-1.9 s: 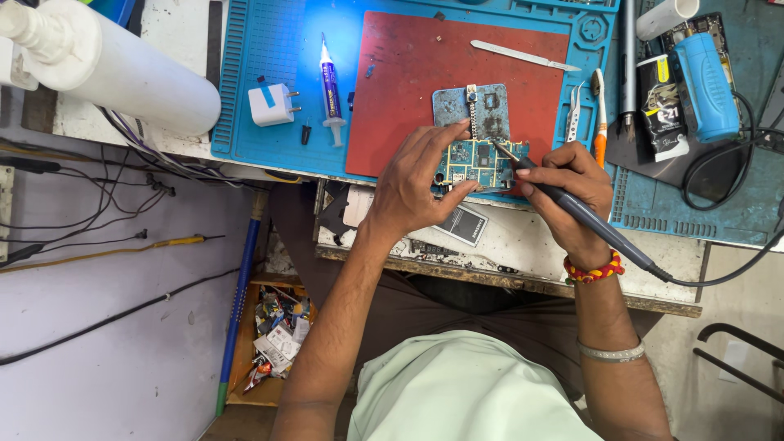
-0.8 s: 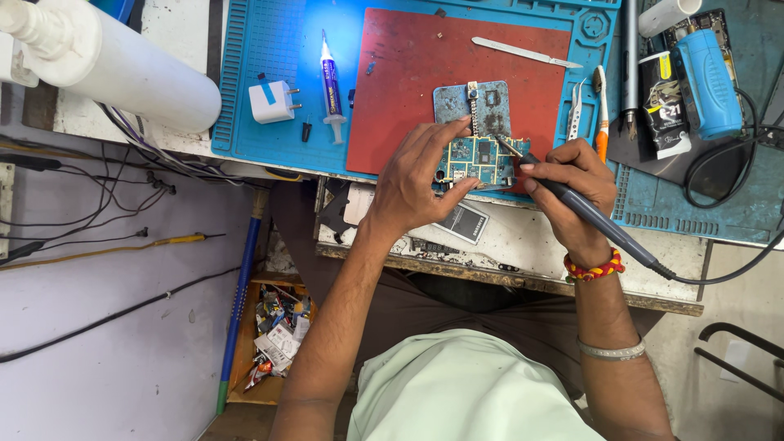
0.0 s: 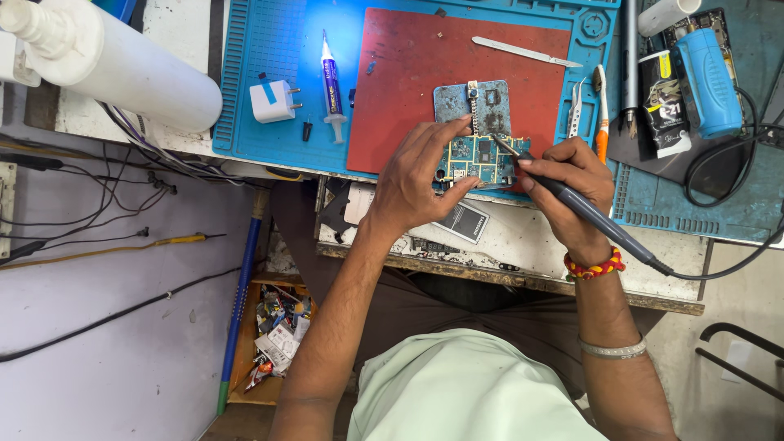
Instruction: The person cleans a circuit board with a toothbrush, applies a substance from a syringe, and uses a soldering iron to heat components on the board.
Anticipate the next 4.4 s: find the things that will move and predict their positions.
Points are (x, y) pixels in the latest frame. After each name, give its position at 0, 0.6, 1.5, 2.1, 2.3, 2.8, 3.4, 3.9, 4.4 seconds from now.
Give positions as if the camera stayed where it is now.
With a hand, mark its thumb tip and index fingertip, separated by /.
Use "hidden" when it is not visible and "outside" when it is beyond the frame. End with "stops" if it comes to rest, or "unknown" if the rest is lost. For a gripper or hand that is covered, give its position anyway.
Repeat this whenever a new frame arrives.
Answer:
dark grey soldering iron: (582, 206) (580, 206) (593, 195) (593, 195) (592, 195) (593, 195) (593, 196) (594, 198) (598, 202)
right hand: (520, 180)/(525, 161) (520, 181)/(522, 165) (531, 162)/(538, 148) (532, 161)/(537, 149) (532, 160)/(538, 148) (532, 160)/(539, 148) (533, 161)/(539, 149) (534, 162)/(540, 150) (540, 161)/(547, 150)

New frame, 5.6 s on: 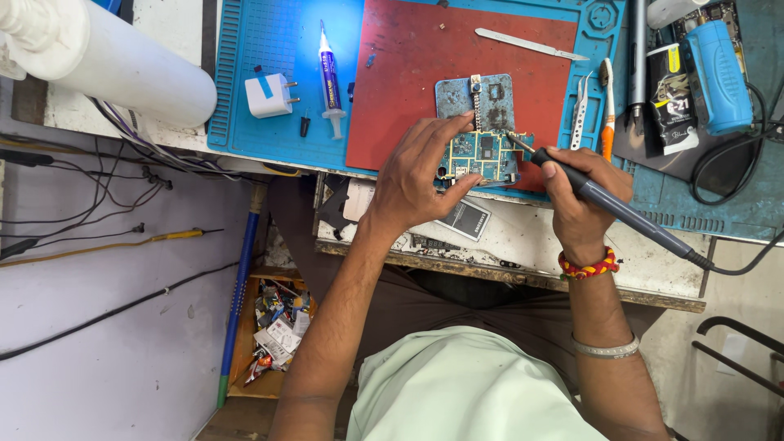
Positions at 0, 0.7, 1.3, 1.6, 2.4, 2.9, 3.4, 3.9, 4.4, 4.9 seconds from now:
dark grey soldering iron: (606, 201) (609, 201) (586, 214) (577, 213) (579, 209) stops
right hand: (548, 158)/(553, 148) (548, 158)/(554, 149) (534, 178)/(537, 163) (526, 183)/(524, 170) stops

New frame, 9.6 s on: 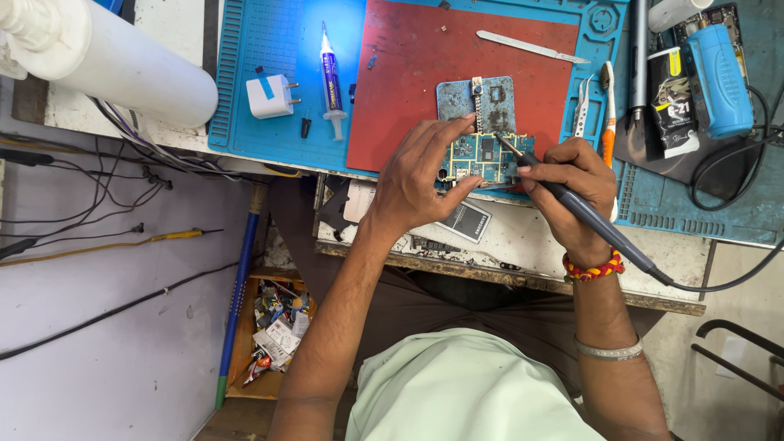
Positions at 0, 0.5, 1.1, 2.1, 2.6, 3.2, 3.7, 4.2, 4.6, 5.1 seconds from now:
dark grey soldering iron: (583, 209) (586, 209) (587, 209) (583, 208) (588, 209) (589, 211) (594, 212) stops

